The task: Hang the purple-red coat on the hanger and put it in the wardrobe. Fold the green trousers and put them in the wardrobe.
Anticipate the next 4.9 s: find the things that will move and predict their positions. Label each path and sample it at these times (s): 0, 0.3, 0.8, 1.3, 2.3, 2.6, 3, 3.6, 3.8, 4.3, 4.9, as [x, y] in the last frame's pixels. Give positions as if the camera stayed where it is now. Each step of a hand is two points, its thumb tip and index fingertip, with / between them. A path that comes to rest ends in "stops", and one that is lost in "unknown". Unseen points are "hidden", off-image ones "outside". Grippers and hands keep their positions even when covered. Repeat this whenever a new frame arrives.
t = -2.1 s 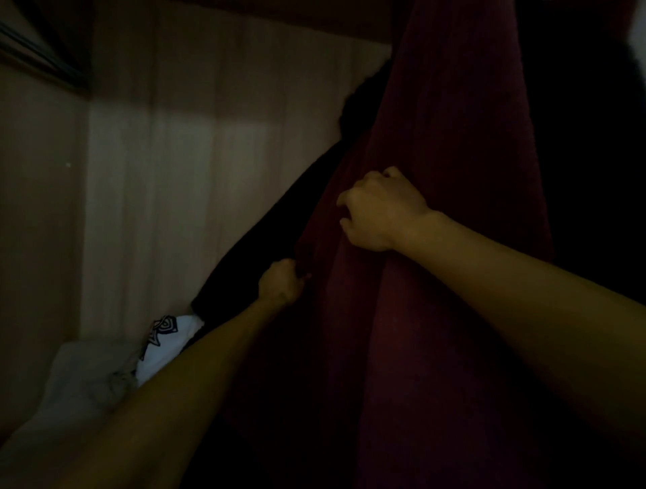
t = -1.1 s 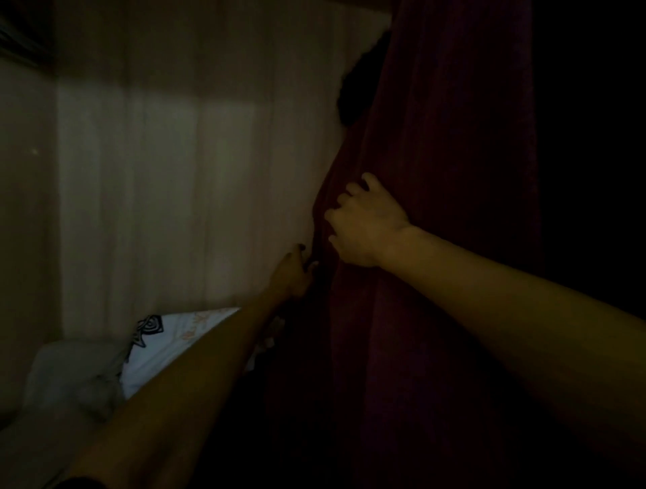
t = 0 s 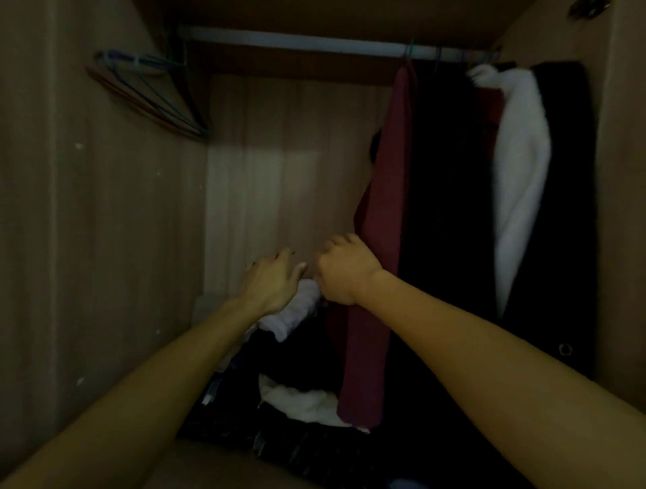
left hand: [305, 262]/[290, 253] [282, 326]/[270, 308] outside unknown
right hand: [319, 271]/[326, 266] [311, 327]/[317, 307] outside/[305, 447] unknown

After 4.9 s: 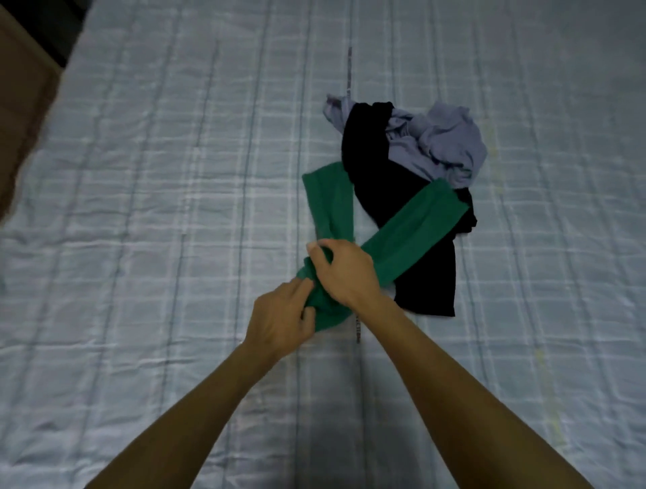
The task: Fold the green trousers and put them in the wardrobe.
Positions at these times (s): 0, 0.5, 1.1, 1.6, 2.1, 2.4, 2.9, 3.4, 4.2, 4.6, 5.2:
green trousers: [358, 257] [261, 393] outside hidden [167, 363] [250, 369] [293, 265] hidden outside [295, 454] [309, 422]
left hand: [303, 304]/[309, 296] [200, 404]/[216, 381] unknown
right hand: [310, 244]/[318, 242] [219, 330]/[242, 363] unknown

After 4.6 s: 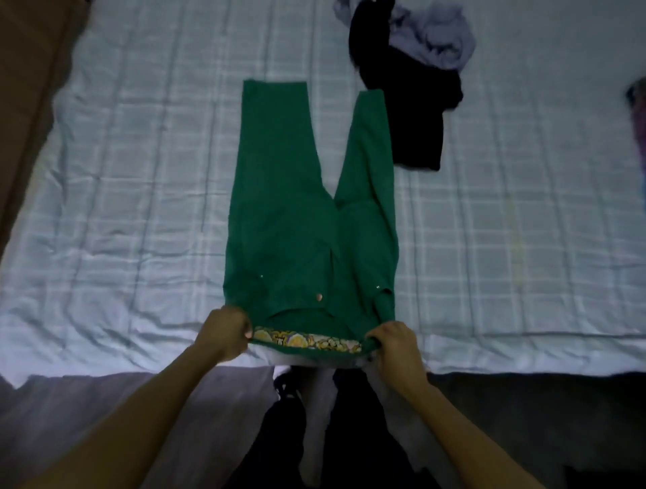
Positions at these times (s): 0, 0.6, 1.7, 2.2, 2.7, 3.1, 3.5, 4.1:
green trousers: [311, 227] [321, 217] [334, 193] [333, 187] [325, 194] [320, 202] [313, 210] [312, 218]
left hand: [238, 336]/[249, 334] [321, 233]/[330, 228] [359, 98]/[370, 87] [351, 103]/[363, 84] [373, 175]/[369, 156] [370, 207]/[370, 190] [349, 256]/[349, 229] [289, 305]/[305, 278]
right hand: [377, 363]/[366, 346] [384, 242]/[376, 236] [380, 104]/[376, 110] [394, 95]/[393, 96] [394, 130]/[421, 114] [394, 213]/[405, 205] [375, 279]/[384, 284] [348, 328]/[354, 299]

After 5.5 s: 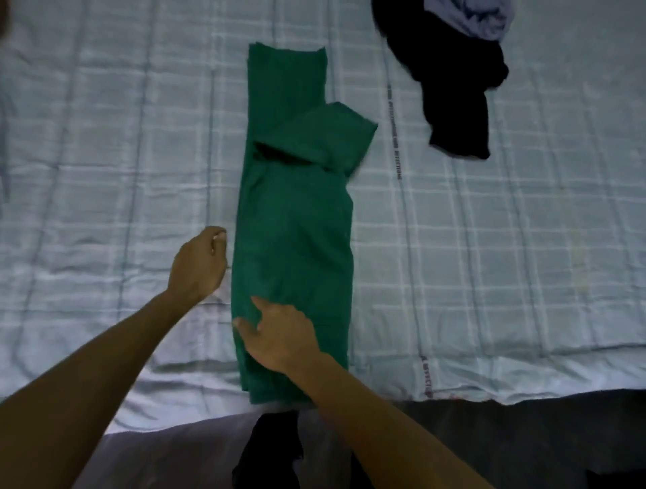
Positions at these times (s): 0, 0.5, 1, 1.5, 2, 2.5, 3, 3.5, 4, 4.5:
green trousers: [295, 237] [294, 233] [295, 201] [295, 176] [290, 175] [295, 160] [294, 174] [293, 221] [298, 228] [298, 238]
left hand: [219, 234]/[225, 232] [275, 228]/[270, 198] [306, 175]/[312, 157] outside [283, 92]/[257, 85] [251, 53]/[250, 64] [279, 98]/[278, 85] [282, 207]/[272, 184] [282, 315]/[276, 281] [265, 386]/[282, 334]
right hand: [240, 318]/[254, 299] [331, 241]/[326, 232] [336, 153]/[347, 145] [334, 126]/[331, 118] [297, 92]/[311, 73] [326, 53]/[325, 77] [299, 104]/[300, 92] [306, 190]/[314, 165] [307, 296]/[312, 269] [311, 387]/[308, 338]

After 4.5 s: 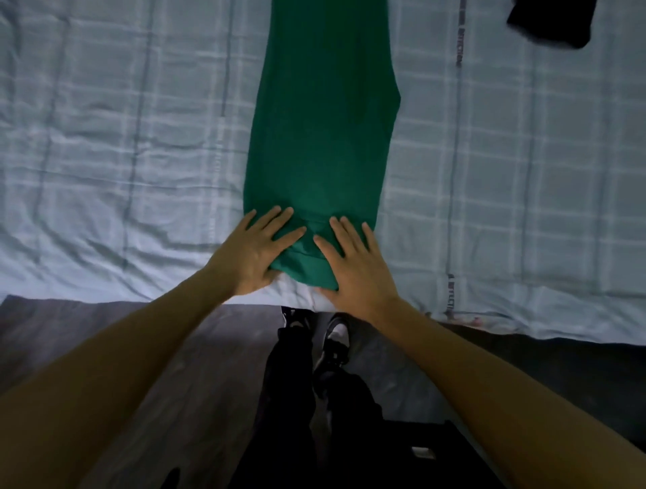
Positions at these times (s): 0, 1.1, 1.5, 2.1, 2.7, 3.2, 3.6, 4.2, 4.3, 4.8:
green trousers: [323, 121] [334, 120] [338, 87] [336, 88] [338, 69] [336, 77] [333, 44] [332, 60] [334, 59] [339, 46]
left hand: [274, 280]/[296, 231] [293, 258]/[278, 253] [308, 194]/[301, 162] [307, 202]/[321, 194] [300, 126]/[306, 88] [308, 148]/[322, 129] outside [334, 121]/[322, 35] [337, 119]/[324, 37] [299, 99]/[314, 60]
right hand: [321, 288]/[323, 238] [370, 264]/[373, 260] [369, 202]/[369, 163] [361, 204]/[357, 200] [361, 149]/[362, 101] [360, 144]/[357, 143] [392, 21]/outside [334, 116]/[343, 28] [335, 117]/[345, 33] [371, 92]/[358, 50]

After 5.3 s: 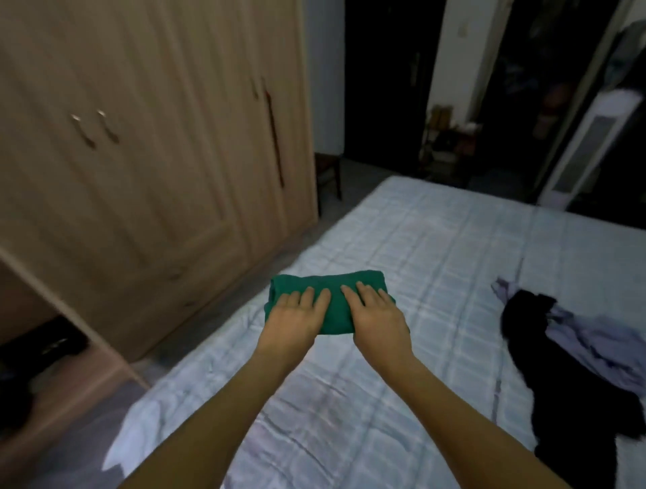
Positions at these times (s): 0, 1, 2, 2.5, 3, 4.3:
green trousers: [331, 300] hidden outside outside outside outside
left hand: [293, 340]/[314, 303] outside outside outside outside outside
right hand: [365, 335]/[350, 296] outside outside outside outside outside

